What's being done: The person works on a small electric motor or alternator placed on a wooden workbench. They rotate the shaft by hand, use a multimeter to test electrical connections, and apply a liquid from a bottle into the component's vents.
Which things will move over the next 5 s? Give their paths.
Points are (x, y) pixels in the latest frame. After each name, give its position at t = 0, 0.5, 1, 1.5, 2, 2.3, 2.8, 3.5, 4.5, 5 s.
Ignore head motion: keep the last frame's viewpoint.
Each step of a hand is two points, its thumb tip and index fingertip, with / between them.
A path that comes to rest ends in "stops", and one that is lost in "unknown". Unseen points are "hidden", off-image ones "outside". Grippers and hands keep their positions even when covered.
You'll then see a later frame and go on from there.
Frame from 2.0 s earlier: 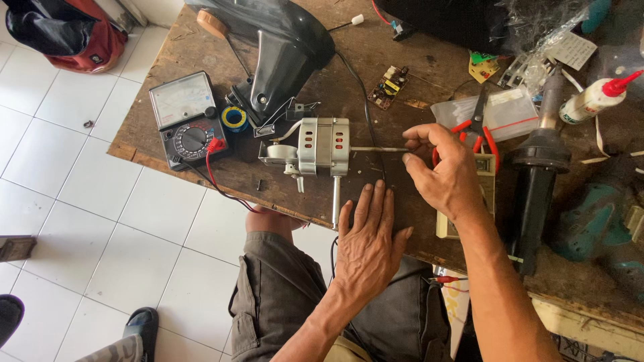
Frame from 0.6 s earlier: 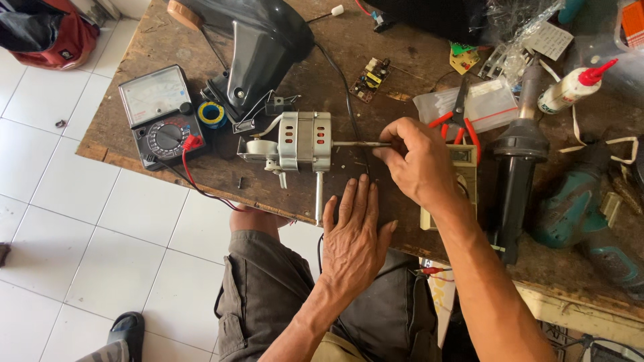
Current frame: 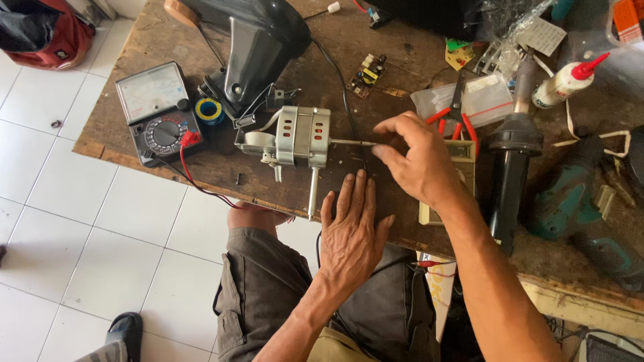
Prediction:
left hand: (394, 218)/(372, 181) (394, 217)/(374, 181) (394, 218)/(373, 181) (393, 218)/(372, 181) (394, 218)/(373, 181) (393, 217)/(373, 182) (394, 217)/(373, 181) (334, 230)/(327, 211) (307, 208)/(308, 214) (307, 208)/(306, 219)
right hand: (375, 147)/(377, 129) (377, 132)/(374, 123) (370, 151)/(379, 142) (379, 133)/(383, 130) (379, 154)/(383, 137) (378, 154)/(385, 139) (372, 149)/(379, 143) (371, 158)/(375, 152) (376, 172)/(381, 155) (378, 176)/(384, 159)

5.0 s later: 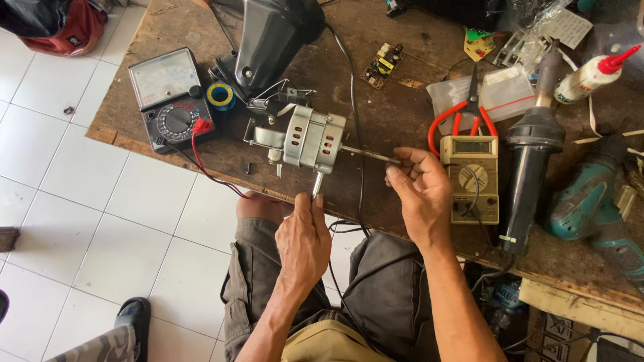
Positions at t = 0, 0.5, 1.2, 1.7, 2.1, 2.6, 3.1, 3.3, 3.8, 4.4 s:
right hand: (391, 169)/(398, 152) (392, 170)/(398, 154) (410, 140)/(390, 158) (386, 159)/(391, 148) (385, 162)/(391, 151) (384, 162)/(389, 150) (383, 163)/(389, 151) (384, 163)/(389, 152) (382, 162)/(388, 151) (429, 136)/(400, 137)

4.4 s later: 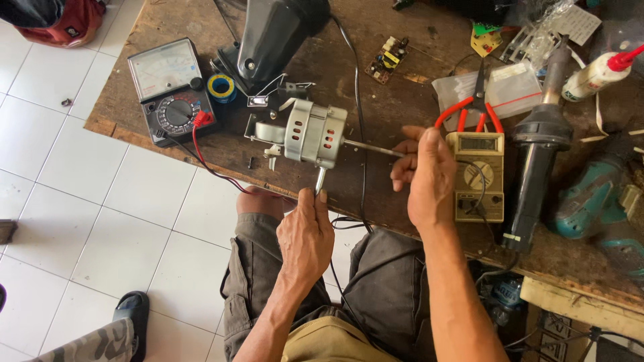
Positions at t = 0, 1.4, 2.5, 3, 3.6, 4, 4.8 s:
right hand: (435, 132)/(405, 133) (415, 146)/(407, 141) (409, 169)/(418, 171) (404, 170)/(412, 173) (573, 241)/(581, 235) (558, 262)/(566, 254) (408, 242)/(406, 237)

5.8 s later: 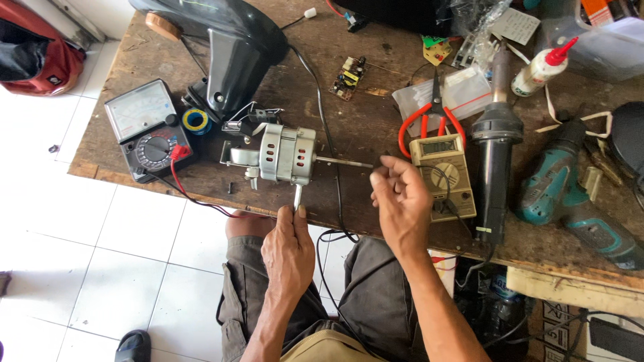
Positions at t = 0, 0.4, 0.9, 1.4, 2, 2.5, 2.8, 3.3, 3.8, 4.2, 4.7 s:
black power plug with cord: hidden hidden hidden hidden hidden hidden (540, 305) (533, 324) (526, 321) (529, 315) (525, 301)
right hand: (376, 177)/(380, 162) (373, 168)/(375, 163) (371, 168)/(373, 163) (369, 168)/(373, 160) (374, 172)/(380, 157) (531, 328)/(538, 328) (532, 299)/(522, 298) (530, 333)/(525, 330) (527, 335)/(522, 328) (528, 327)/(522, 318) (525, 301)/(525, 301)

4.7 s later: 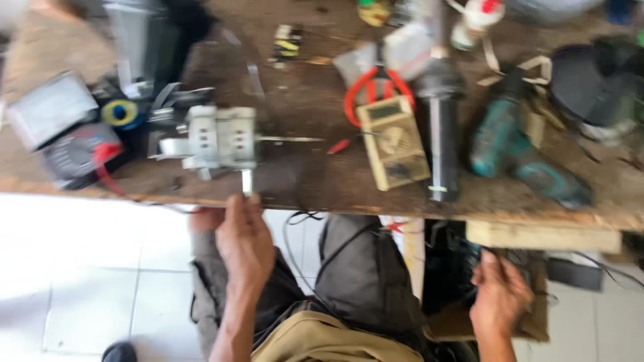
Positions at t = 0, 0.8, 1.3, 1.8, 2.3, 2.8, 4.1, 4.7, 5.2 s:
silver electric fan motor with shaft: (221, 138) (236, 137) (230, 136) (234, 136) (234, 136) (235, 135) stops
left hand: (252, 199)/(252, 213) (259, 197)/(260, 207) stops
right hand: (487, 254)/(487, 254) (316, 144)/(318, 138) (347, 112)/(323, 145) (342, 129)/(331, 136) (324, 144)/(327, 135) (324, 139)/(327, 134) (325, 139)/(328, 133) (329, 141)/(333, 133) (330, 142)/(332, 134)

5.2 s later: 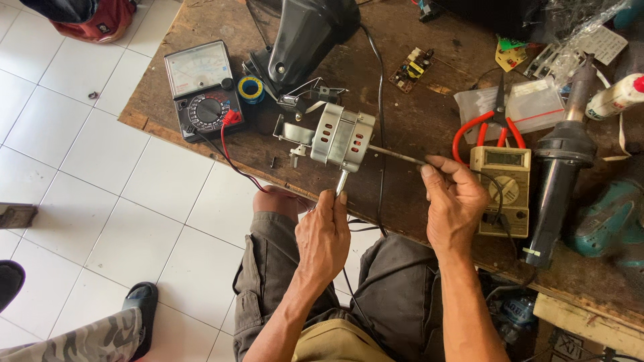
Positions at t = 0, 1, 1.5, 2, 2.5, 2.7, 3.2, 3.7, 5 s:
left hand: (341, 197)/(340, 207) (345, 207)/(338, 212) (301, 198)/(331, 173) (311, 197)/(332, 171) (304, 195)/(322, 165) (295, 198)/(337, 217) (315, 200)/(335, 194) (299, 199)/(346, 196) (342, 196)/(340, 209)
right hand: (425, 167)/(429, 160) (310, 215)/(342, 163) (295, 209)/(335, 154) (292, 208)/(337, 151) (291, 206)/(338, 151) (291, 203)/(339, 147) (292, 203)/(339, 147) (292, 204)/(340, 148) (427, 169)/(429, 164)

